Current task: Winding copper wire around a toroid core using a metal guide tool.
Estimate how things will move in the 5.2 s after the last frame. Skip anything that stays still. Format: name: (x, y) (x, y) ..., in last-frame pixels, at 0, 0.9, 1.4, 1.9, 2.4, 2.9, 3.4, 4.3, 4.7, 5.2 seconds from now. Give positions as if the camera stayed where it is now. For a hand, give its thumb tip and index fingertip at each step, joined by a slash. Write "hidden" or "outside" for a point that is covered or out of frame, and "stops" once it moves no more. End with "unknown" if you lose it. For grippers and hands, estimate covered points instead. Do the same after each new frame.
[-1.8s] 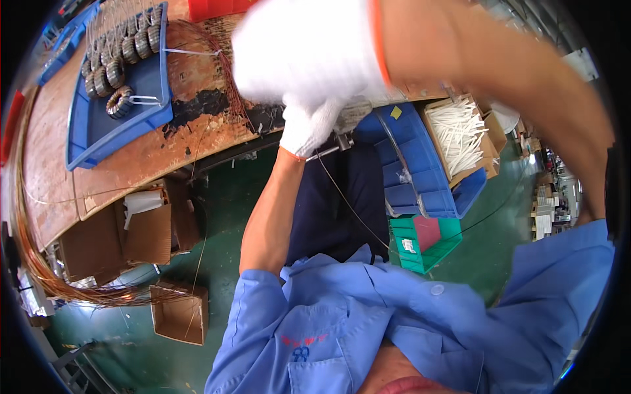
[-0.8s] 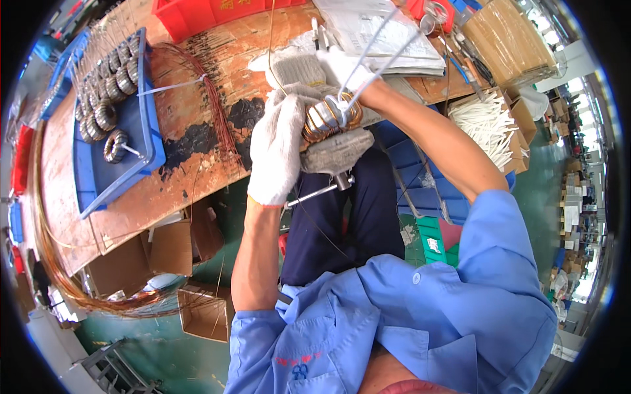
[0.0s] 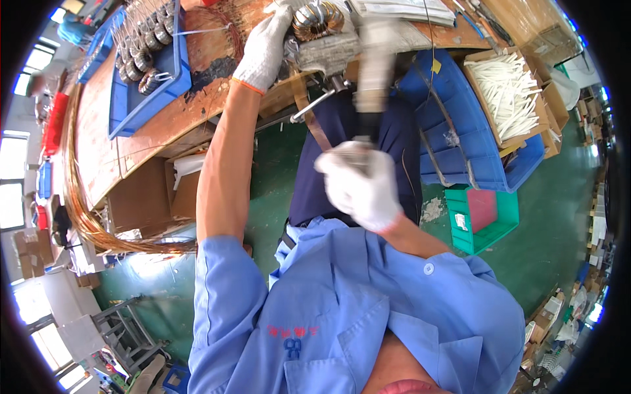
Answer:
long copper wire strand: (301, 98) (300, 20) outside (345, 71) (368, 73) (377, 101) (386, 134) (274, 18) (170, 142) (334, 163)
metal hook tool with white taped shaft: (370, 103) (353, 55) (354, 53) (410, 164) (375, 216) (311, 58) (428, 245) (423, 142) (333, 38) (406, 246)
left hand: (286, 10)/(297, 8) outside outside (348, 129)/(338, 115) outside unknown
right hand: (329, 161)/(326, 167) (380, 86)/(366, 85) (384, 82)/(369, 86) (424, 206)/(407, 211) (390, 242)/(388, 249) (357, 93)/(360, 79) (413, 266)/(418, 264) (424, 161)/(419, 173) (345, 64)/(355, 79) (407, 289)/(413, 281)

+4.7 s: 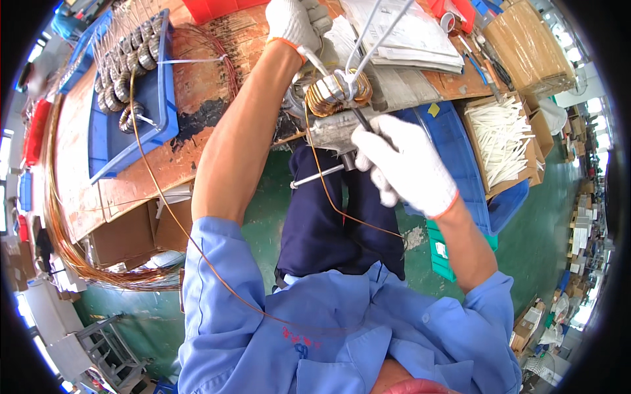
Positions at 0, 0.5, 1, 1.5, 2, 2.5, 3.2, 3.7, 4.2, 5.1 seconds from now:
long copper wire strand: (163, 197) (346, 252) (288, 54) (348, 145) (286, 50) (351, 129) (342, 341) (282, 45) (359, 150) (295, 54)
metal hook tool with white taped shaft: (353, 108) (401, 307) (377, 217) (390, 240) (382, 245) (391, 222) (412, 355) (377, 194) (399, 255) (356, 152)
left hand: outside (276, 94)/(238, 83) outside (205, 21)/(192, 35) outside outside (340, 75)/(373, 50) outside outside outside
right hand: (362, 139)/(368, 153) (399, 341)/(404, 333) (384, 261)/(379, 270) (390, 280)/(394, 272) (387, 293)/(385, 295) (393, 263)/(395, 265) (416, 376)/(421, 365) (385, 237)/(377, 251) (406, 290)/(405, 298) (367, 188)/(356, 211)

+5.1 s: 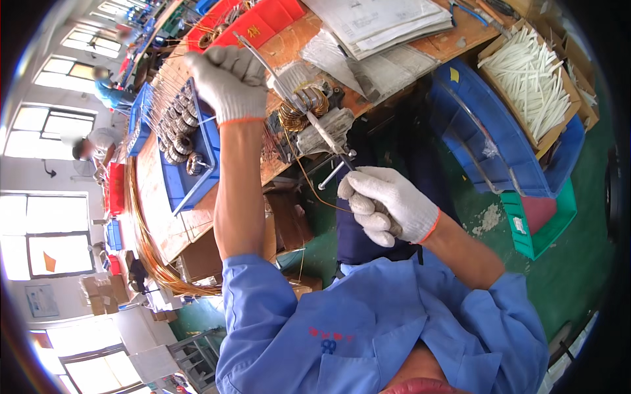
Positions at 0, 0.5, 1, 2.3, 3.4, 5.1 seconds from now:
long copper wire strand: (271, 92) (272, 118) (273, 137) (435, 222) (435, 107) (272, 93)
metal hook tool with white taped shaft: (337, 150) (323, 142) (382, 270) (458, 332) (308, 128) (336, 157)
left hand: (181, 56)/(217, 68) (208, 59)/(228, 67) (248, 23)/(261, 42) (362, 149)/(338, 146) (278, 3)/(267, 44) (265, 16)/(277, 35)
right hand: (356, 176)/(350, 198) (336, 161)/(328, 181) (400, 277)/(402, 286) (467, 350)/(458, 346) (318, 133)/(306, 151) (366, 177)/(366, 205)

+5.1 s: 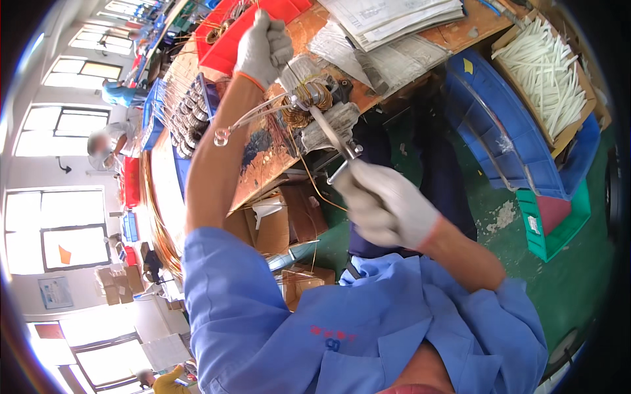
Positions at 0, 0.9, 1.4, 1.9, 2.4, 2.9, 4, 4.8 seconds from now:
toroid core with copper windings and white leads: (307, 102) (307, 102) (307, 102) (307, 102) (307, 102) (307, 102) (306, 97) (314, 88)
long copper wire strand: (281, 84) (266, 6) (415, 198) hidden hidden hidden (338, 102) (416, 63)
metal hook tool with white taped shaft: (342, 150) (329, 131) (461, 253) (338, 142) (419, 215) (351, 157) hidden hidden
metal vise handle: (344, 162) (344, 162) (344, 162) (344, 162) (344, 162) (344, 162) (344, 162) (360, 147)
left hand: (271, 7)/(283, 26) (272, 16)/(284, 33) (377, 136)/(387, 119) (267, 42)/(274, 56) (413, 14)/(384, 32) (260, 64)/(265, 69) (327, 106)/(304, 83) (331, 96)/(315, 80)
right hand: (372, 170)/(372, 200) (337, 140)/(330, 167) (465, 277)/(461, 289) (340, 172)/(344, 198) (431, 240)/(431, 257) (362, 191)/(362, 216) (368, 100)/(370, 103) (364, 153)/(370, 150)

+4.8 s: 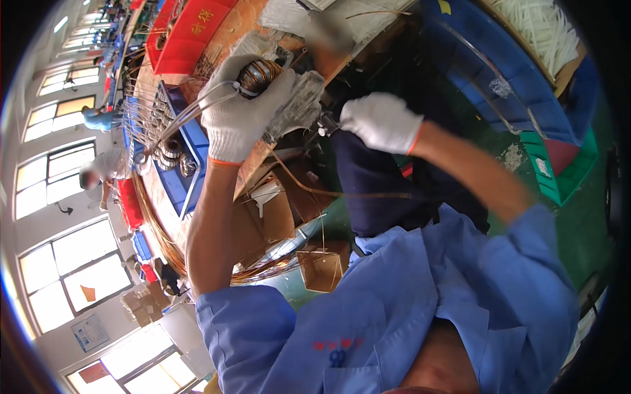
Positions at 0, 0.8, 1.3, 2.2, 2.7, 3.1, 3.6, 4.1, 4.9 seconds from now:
toroid core with copper windings and white leads: (258, 77) (321, 199) (378, 206) (246, 92) (255, 85) (270, 80) (261, 81) (259, 84) (248, 97)
long copper wire strand: (375, 14) (351, 187) (479, 184) (179, 97) (187, 98) (188, 95) (178, 106) (174, 105) (141, 108)
metal hook tool with white taped shaft: hidden hidden (354, 126) hidden hidden hidden hidden hidden outside
hook tool with gray wrapped handle: (328, 35) (328, 35) (328, 35) (328, 35) (328, 35) (321, 31) (313, 26) (304, 20) (241, 82)
metal vise handle: (333, 124) hidden hidden (333, 128) (277, 158) (353, 123) (347, 125) stops
left hand: (284, 77)/(263, 64) (279, 148)/(310, 165) (381, 195)/(362, 141) (222, 73)/(237, 67) (252, 75)/(252, 69) (236, 75)/(249, 69) (226, 79)/(239, 74) (241, 86)/(258, 82) (151, 137)/(185, 95)
right hand: (342, 128)/(349, 122) (345, 279)/(379, 235) (172, 235)/(222, 170) (350, 127)/(333, 142) (302, 183)/(304, 180) (365, 97)/(358, 98) (347, 67)/(349, 72) (322, 26)/(335, 11) outside

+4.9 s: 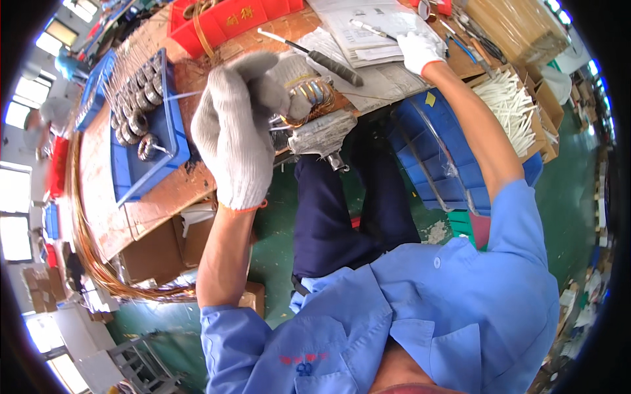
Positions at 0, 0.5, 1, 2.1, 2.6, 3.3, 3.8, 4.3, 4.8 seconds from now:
long copper wire strand: (204, 39) (212, 98) (220, 141) (296, 75) (305, 48) (361, 217) (175, 227) (341, 145) (403, 294)
metal hook tool with white taped shaft: (386, 35) (594, 120) hidden (361, 150) (356, 120) (453, 315) (351, 166) (383, 225) outside
left hand: (219, 70)/(271, 60) (394, 140)/(389, 140) (225, 153)/(252, 192) (229, 15)/(248, 28) (239, 1)/(258, 11) (334, 134)/(272, 119) (194, 35)/(237, 22) (104, 63)/(144, 55) (178, 59)/(226, 38)

